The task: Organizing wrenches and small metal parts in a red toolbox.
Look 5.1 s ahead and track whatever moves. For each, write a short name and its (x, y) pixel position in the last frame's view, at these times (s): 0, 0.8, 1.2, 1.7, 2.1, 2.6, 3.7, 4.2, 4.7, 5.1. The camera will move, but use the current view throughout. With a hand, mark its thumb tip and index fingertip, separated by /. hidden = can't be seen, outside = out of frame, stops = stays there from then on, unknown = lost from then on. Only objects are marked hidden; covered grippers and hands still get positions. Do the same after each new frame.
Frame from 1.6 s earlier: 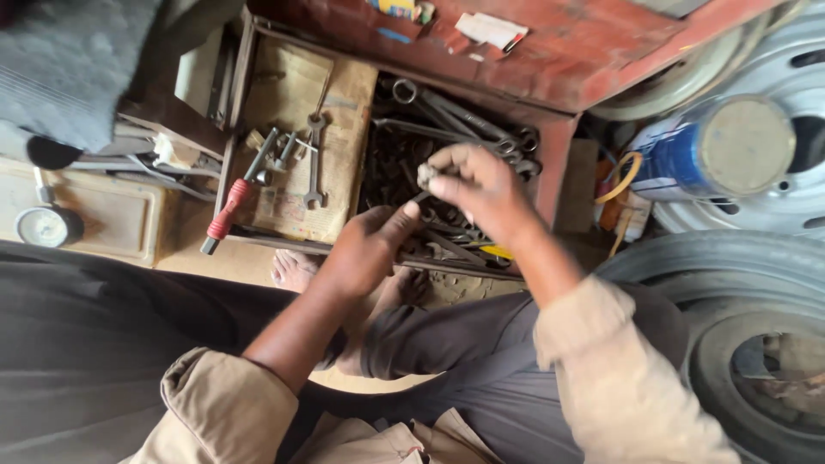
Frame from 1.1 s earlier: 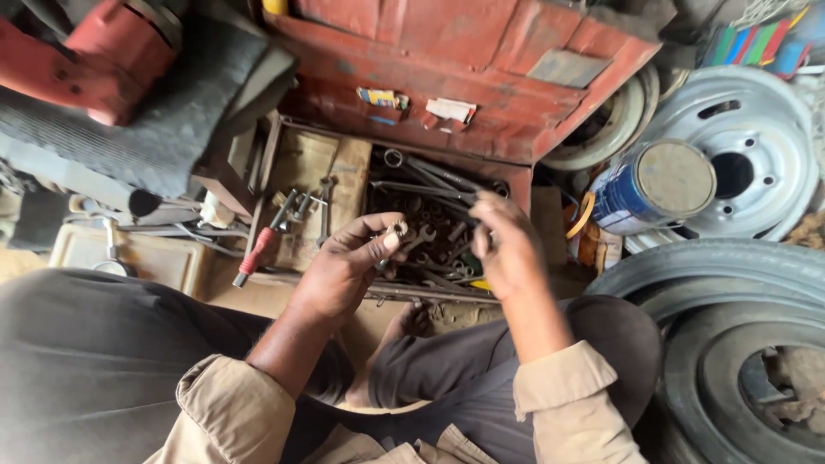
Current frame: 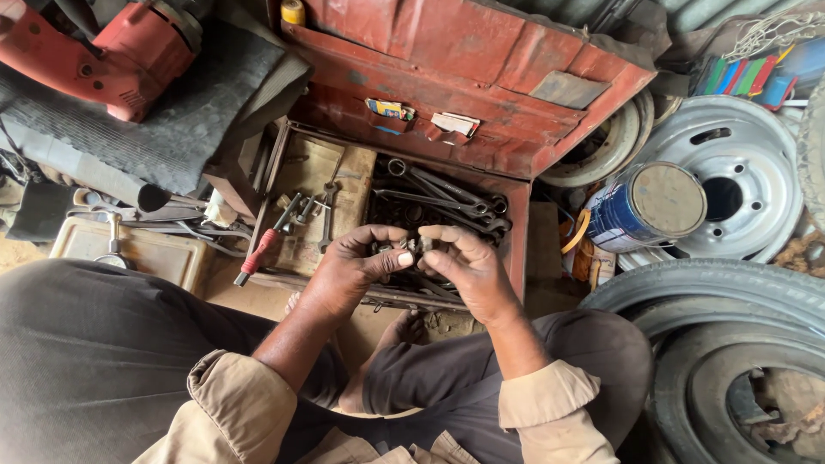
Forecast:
left hand: (405, 256)/(406, 237) (405, 261)/(408, 239) (405, 261)/(407, 239) (404, 262)/(408, 238) (397, 256)/(413, 241) (390, 244)/(410, 239) (386, 240)/(411, 233) (387, 240)/(400, 228) (394, 248)/(400, 232) (394, 249)/(401, 234)
right hand: (430, 257)/(424, 234) (425, 262)/(422, 239) (423, 260)/(419, 239) (421, 261)/(419, 240) (408, 258)/(414, 237) (410, 264)/(416, 231) (399, 270)/(412, 228) (410, 260)/(417, 231) stops

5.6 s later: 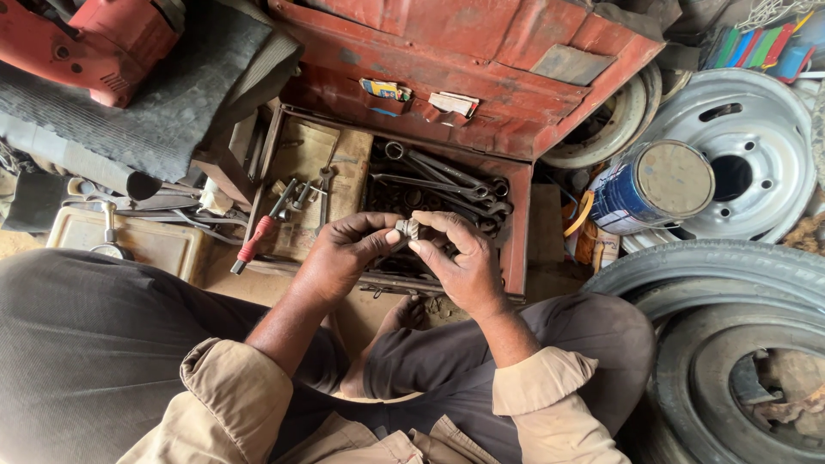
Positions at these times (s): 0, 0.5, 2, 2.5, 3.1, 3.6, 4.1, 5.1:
small helical metal gear: (407, 228) (408, 230) (408, 232) (409, 229) (413, 233) (411, 231) (413, 236) (419, 248)
left hand: (393, 234)/(402, 223) (393, 237)/(399, 222) (391, 230)/(400, 232) (396, 236)/(400, 232) (400, 239)/(403, 226) (400, 239)/(402, 225) (404, 250)/(407, 226) (418, 266)/(418, 233)
right hand: (414, 244)/(418, 214) (413, 246)/(418, 216) (412, 248)/(414, 217) (415, 245)/(418, 215) (417, 248)/(419, 218) (421, 241)/(411, 224) (433, 230)/(413, 240) (433, 224)/(413, 244)

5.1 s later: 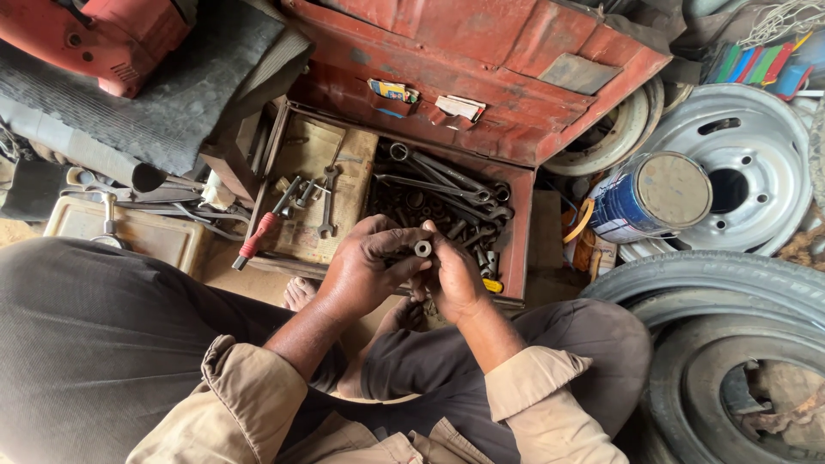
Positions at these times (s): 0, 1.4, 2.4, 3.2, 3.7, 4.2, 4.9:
small helical metal gear: (423, 249) (418, 232) (197, 169) (180, 182) (205, 191) (206, 206) (203, 212)
short metal bolt: hidden hidden hidden hidden (285, 156) (187, 196) (191, 207)
left hand: (422, 266)/(424, 234) (416, 243)/(415, 216) (191, 198)/(184, 152) (173, 190)/(184, 155) (213, 209)/(200, 165) (215, 224)/(206, 188) (217, 233)/(197, 196)
right hand: (437, 225)/(416, 244) (436, 227)/(425, 237) (364, 198)/(358, 199) (303, 192)/(308, 188) (296, 152)/(297, 146) (211, 194)/(191, 177) (205, 212)/(203, 194)

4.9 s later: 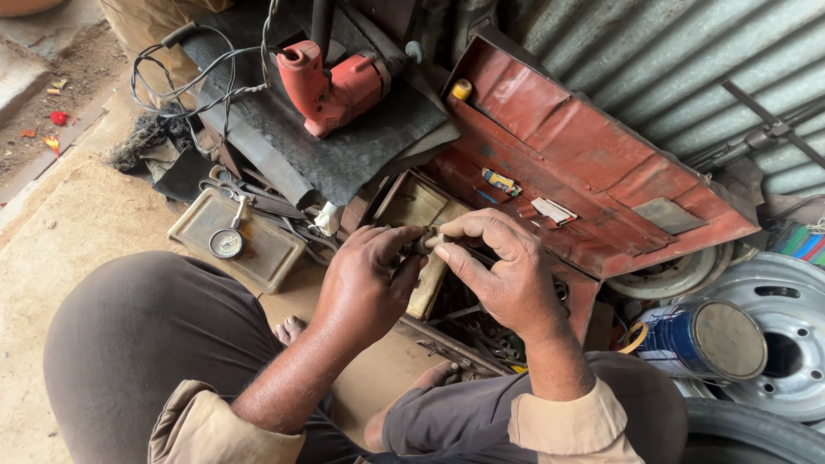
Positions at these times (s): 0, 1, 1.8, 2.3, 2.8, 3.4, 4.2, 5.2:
short metal bolt: (436, 240) (438, 243) (432, 244) (434, 245) (439, 246) (439, 247) (463, 233) (498, 242)
left hand: (424, 261)/(420, 229) (420, 261)/(422, 230) (417, 258)/(422, 229) (418, 257)/(420, 230) (410, 262)/(419, 227) (412, 264)/(418, 229) (418, 252)/(416, 224) (435, 266)/(442, 226)
right hand: (443, 246)/(450, 234) (437, 253)/(444, 233) (443, 243)/(460, 251) (446, 239)/(462, 254) (439, 245)/(454, 249) (438, 247)/(450, 243) (479, 237)/(475, 239) (531, 240)/(507, 238)

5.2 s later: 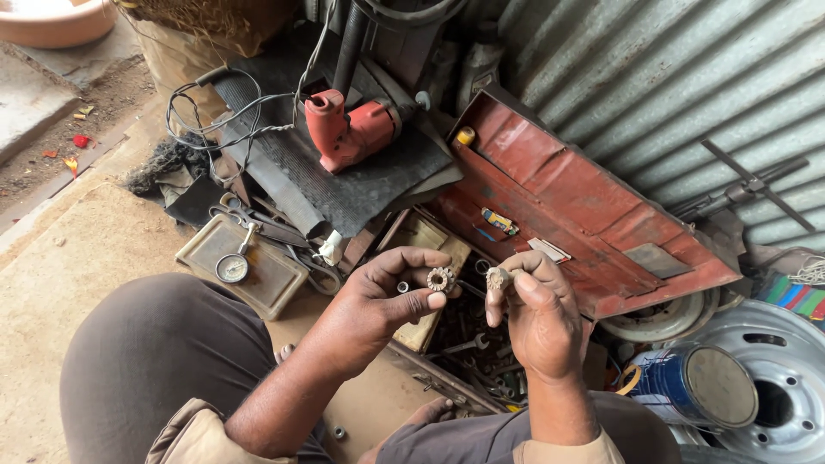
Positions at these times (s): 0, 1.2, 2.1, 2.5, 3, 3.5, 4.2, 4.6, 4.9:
small helical metal gear: (441, 278) (439, 290) (448, 289) (446, 279) (436, 276) (434, 276) (426, 286) stops
short metal bolt: (498, 280) (458, 286) (470, 283) (473, 279) (461, 282) (460, 284) (451, 292) stops
left hand: (439, 300)/(446, 263) (436, 309)/(435, 274) (439, 308)/(440, 280) (438, 300)/(437, 267) (440, 295)/(437, 258) (436, 293)/(436, 260) (433, 302)/(435, 277) stops
right hand: (528, 279)/(506, 276) (461, 293)/(462, 278) (478, 291)/(467, 278) (483, 290)/(471, 275) (466, 294)/(465, 277) (460, 293)/(463, 278) (469, 283)/(451, 316) (466, 286)/(457, 293) (461, 288)/(455, 291)

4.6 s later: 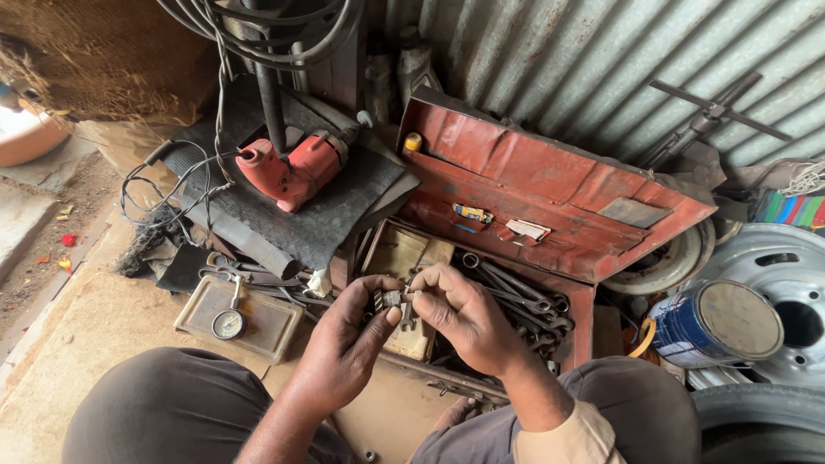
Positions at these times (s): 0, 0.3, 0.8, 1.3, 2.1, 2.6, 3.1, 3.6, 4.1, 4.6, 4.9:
right hand: (420, 292)/(418, 300) (418, 294)/(416, 297) (415, 301)/(417, 302) (420, 292)/(420, 306) (415, 290)/(410, 307) (424, 283)/(417, 301) (445, 269)/(423, 291) (429, 278)/(413, 299) (421, 287)/(411, 307) (416, 317)/(402, 291) (410, 309)/(398, 281)

